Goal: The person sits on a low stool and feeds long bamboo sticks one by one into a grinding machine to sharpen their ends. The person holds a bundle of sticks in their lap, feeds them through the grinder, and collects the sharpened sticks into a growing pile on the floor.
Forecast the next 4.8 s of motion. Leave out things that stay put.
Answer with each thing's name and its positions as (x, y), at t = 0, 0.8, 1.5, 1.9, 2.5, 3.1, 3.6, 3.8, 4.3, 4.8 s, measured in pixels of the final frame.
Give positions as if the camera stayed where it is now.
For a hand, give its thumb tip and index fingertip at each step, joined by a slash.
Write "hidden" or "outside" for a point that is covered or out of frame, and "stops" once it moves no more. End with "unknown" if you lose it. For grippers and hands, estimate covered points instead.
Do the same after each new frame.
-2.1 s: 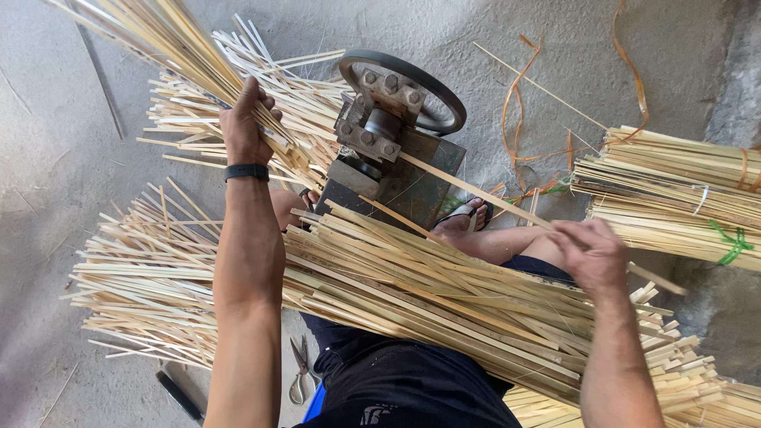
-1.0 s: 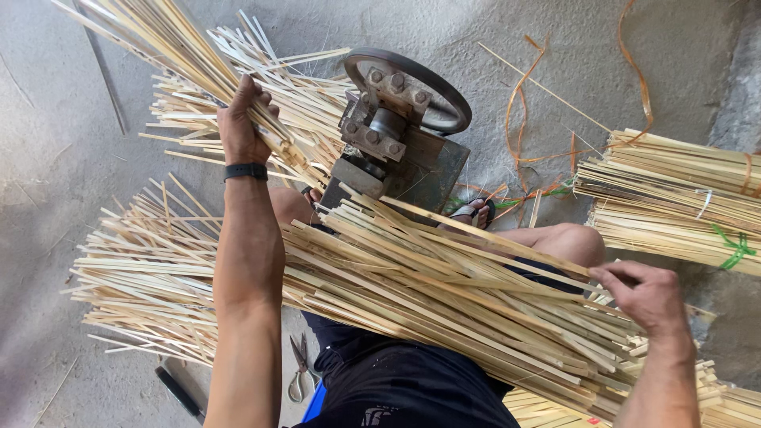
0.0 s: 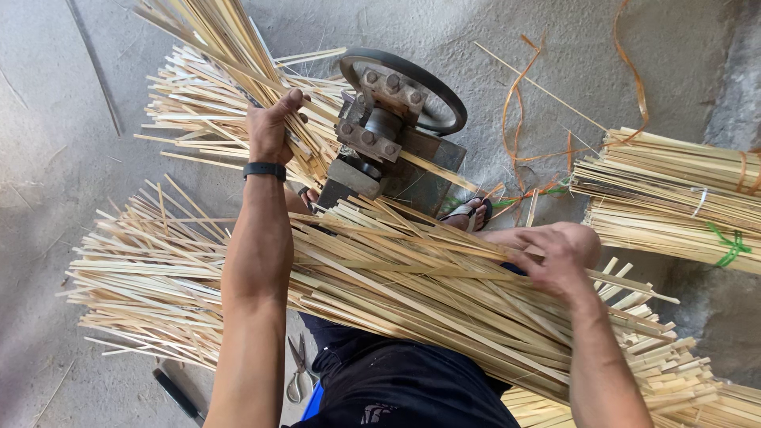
small bunch of bamboo sticks: (250, 71) (210, 72) (253, 70) (211, 63) (207, 70) (225, 52) (240, 43) (218, 57) (60, 255) (92, 343)
single bamboo stick: hidden (557, 230) (292, 94) hidden hidden hidden hidden hidden hidden hidden
single bamboo stick: hidden hidden (496, 272) (527, 262) (532, 248) (528, 217) (287, 97) (157, 39) hidden hidden
left hand: (294, 93)/(287, 86) (259, 93)/(255, 92) (299, 94)/(288, 86) (263, 78)/(257, 74) (270, 101)/(262, 102) (288, 102)/(282, 101) (302, 101)/(288, 91) (281, 91)/(281, 88) (142, 242)/(140, 247) (160, 314)/(149, 326)
right hand: (508, 256)/(519, 232) (655, 281)/(673, 294) (494, 281)/(499, 267) (567, 284)/(573, 272) (646, 276)/(661, 284) (621, 263)/(631, 271) (505, 254)/(515, 229) (481, 254)/(489, 249) (475, 243)/(480, 238) (471, 225)/(476, 221)

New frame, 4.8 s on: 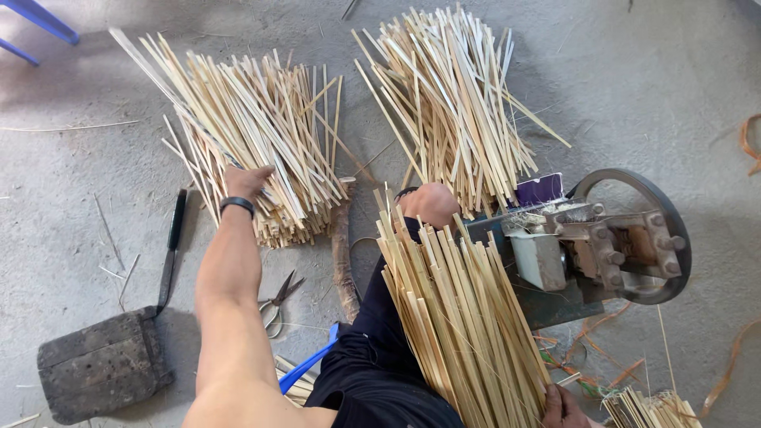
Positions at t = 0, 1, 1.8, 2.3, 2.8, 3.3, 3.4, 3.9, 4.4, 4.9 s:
thin bunch of bamboo sticks: hidden hidden (590, 153) (567, 102) (579, 158) (598, 168) (601, 167) (562, 125) (581, 165) (585, 154)
single bamboo stick: hidden outside (605, 309) hidden hidden hidden hidden hidden hidden hidden
single bamboo stick: hidden hidden hidden outside outside (613, 385) (606, 313) (559, 74) hidden hidden
single bamboo stick: hidden hidden hidden hidden hidden hidden hidden outside (628, 416) (585, 126)
left hand: (272, 167)/(253, 165) (618, 190)/(606, 168) (604, 185)/(603, 183) (584, 142)/(594, 140) (599, 183)/(586, 181) (611, 197)/(594, 199) (606, 190)/(597, 196) (568, 133)/(577, 144) (602, 188)/(586, 186) (593, 165)/(589, 176)
right hand: (553, 374)/(554, 372) outside (597, 426)/(610, 420) outside outside outside outside outside outside outside

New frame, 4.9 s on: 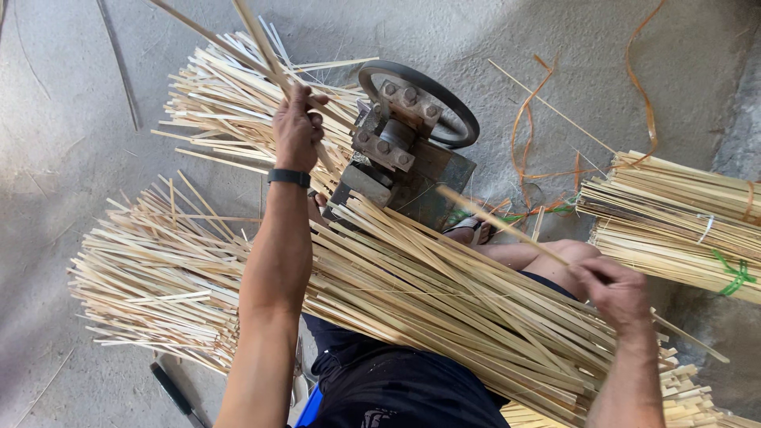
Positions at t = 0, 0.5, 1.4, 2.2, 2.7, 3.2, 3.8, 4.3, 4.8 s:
thin bunch of bamboo sticks: (283, 83) (278, 83) (260, 75) (296, 90) (280, 84) (276, 82) (303, 89) (259, 83) (287, 86)
single bamboo stick: (577, 271) (503, 214) hidden hidden hidden hidden hidden hidden hidden
single bamboo stick: hidden hidden (523, 268) (490, 208) (236, 58) hidden hidden hidden hidden
single bamboo stick: hidden hidden hidden hidden (568, 274) (512, 226) (231, 67) hidden hidden
single bamboo stick: hidden hidden hidden hidden hidden hidden (538, 272) (550, 268) (554, 243)
left hand: (296, 85)/(309, 93) (291, 85)/(297, 99) (266, 75)/(282, 74) (316, 90)/(320, 101) (291, 81)/(302, 86) (282, 84)/(297, 90) (318, 87)/(324, 97) (274, 86)/(286, 90) (319, 96)/(314, 91)
right hand: (571, 268)/(574, 262) (499, 229)/(506, 211) (523, 277)/(525, 267) (530, 250)/(550, 233) (565, 274)/(563, 267) (511, 234)/(513, 226) (528, 274)/(531, 264) (551, 267)/(552, 266) (549, 247)/(552, 242)

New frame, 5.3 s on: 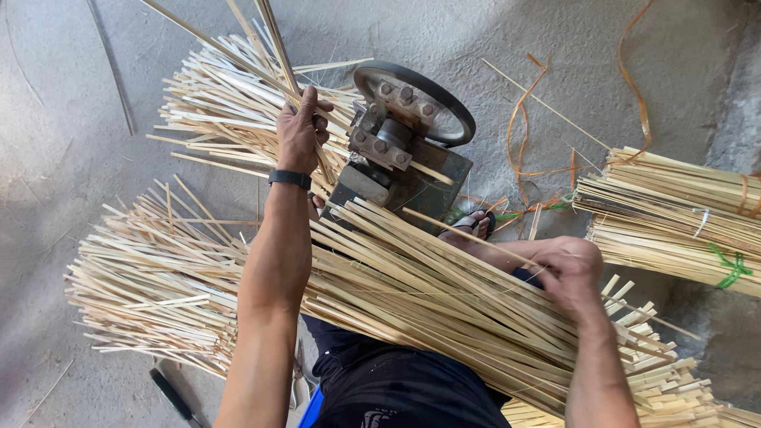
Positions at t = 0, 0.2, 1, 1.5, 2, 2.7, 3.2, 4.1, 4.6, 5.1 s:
thin bunch of bamboo sticks: (294, 89) (269, 85) (291, 89) (241, 80) (279, 87) (264, 82) (279, 87) (242, 80) (283, 86) (283, 86)
single bamboo stick: (297, 95) (205, 62) hidden hidden hidden hidden hidden hidden hidden hidden
single bamboo stick: (547, 271) (566, 256) (260, 86) hidden hidden hidden hidden hidden hidden hidden
single bamboo stick: hidden hidden hidden (533, 268) (547, 243) (184, 62) hidden hidden hidden hidden
single bamboo stick: hidden hidden hidden hidden hidden (546, 260) (502, 214) hidden hidden hidden
single bamboo stick: hidden hidden hidden hidden hidden hidden hidden (542, 266) (521, 225) (221, 61)
left hand: (308, 89)/(319, 104) (283, 84)/(290, 94) (307, 92)/(313, 101) (256, 84)/(267, 85) (307, 97)/(302, 94) (280, 84)/(287, 93) (302, 91)/(302, 96) (257, 81)/(266, 87) (316, 100)/(308, 93) (300, 87)/(307, 98)
right hand: (527, 260)/(529, 259) (559, 253)/(560, 244) (502, 277)/(503, 272) (543, 276)/(544, 265) (556, 249)/(555, 240) (554, 267)/(556, 260) (527, 236)/(534, 227) (547, 269)/(550, 263) (527, 237)/(533, 227) (544, 270)/(545, 263)

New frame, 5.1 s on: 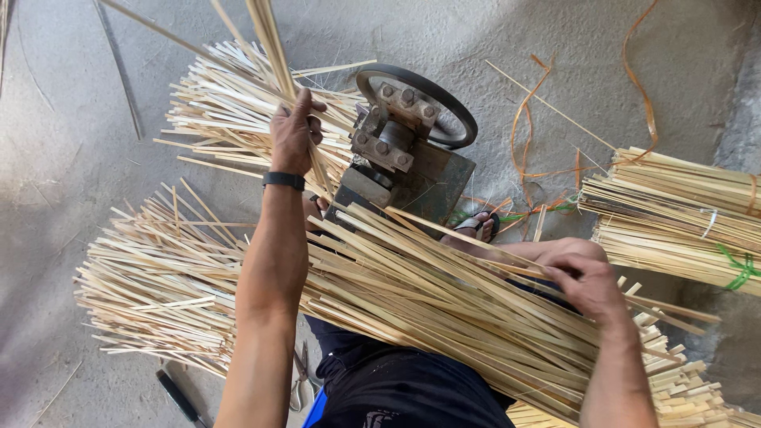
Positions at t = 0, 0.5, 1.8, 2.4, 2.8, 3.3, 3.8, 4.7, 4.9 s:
thin bunch of bamboo sticks: (287, 89) (240, 80) (279, 82) (285, 77) (254, 81) (287, 87) (293, 91) (298, 98) (284, 101)
large bundle of bamboo sticks: (454, 302) (454, 302) (454, 302) (454, 302) (454, 302) (454, 302) (454, 302) (458, 306) (466, 285)
single bamboo stick: hidden hidden (537, 238) (216, 49) hidden hidden hidden hidden hidden
single bamboo stick: hidden hidden hidden (532, 261) (594, 254) (532, 228) (324, 100) hidden hidden
left hand: (303, 90)/(310, 101) (256, 87)/(269, 90) (317, 102)/(305, 96) (307, 92)/(313, 99) (275, 93)/(288, 95) (313, 87)/(308, 84) (306, 80)/(314, 92) (302, 65)/(305, 74) (283, 70)/(282, 74)
right hand: (547, 272)/(548, 265) (530, 266)/(529, 258) (530, 236)/(531, 229) (527, 268)/(529, 260) (606, 260)/(614, 259) (534, 231)/(541, 224) (480, 271)/(494, 225) (417, 343)/(419, 269) (469, 278)/(469, 235)

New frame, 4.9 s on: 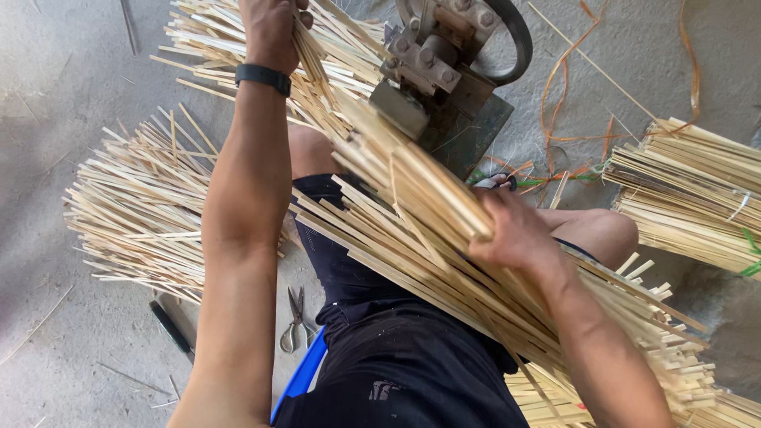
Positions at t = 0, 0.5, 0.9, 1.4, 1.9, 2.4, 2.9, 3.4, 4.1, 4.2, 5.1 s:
thin bunch of bamboo sticks: (291, 24) (279, 23) (309, 19) (321, 12) (305, 13) (290, 7) (313, 15) (314, 15) (307, 6) (309, 6) (286, 5)
large bundle of bamboo sticks: (476, 244) (480, 252) (490, 258) stops
single bamboo stick: hidden hidden (617, 225) (489, 136) hidden hidden hidden hidden hidden hidden hidden
single bamboo stick: hidden hidden hidden hidden (568, 236) (608, 220) (489, 140) outside hidden hidden hidden
single bamboo stick: hidden hidden hidden hidden hidden hidden hidden hidden (523, 160) (507, 146) hidden
left hand: outside outside (335, 7)/(331, 8) (342, 10)/(343, 9) outside/(318, 9) outside/(311, 5) (337, 2)/(336, 0) outside/(333, 11) (333, 2)/outside (336, 4)/outside outside/(304, 2)
right hand: (477, 239)/(482, 194) (501, 220)/(507, 215) (554, 180)/(555, 179) (526, 177)/(543, 165) (543, 228)/(542, 215) (557, 189)/(563, 179) (524, 199)/(547, 175) (557, 230)/(561, 224) (560, 196)/(578, 196) (554, 190)/(574, 183) (614, 221)/(623, 219)

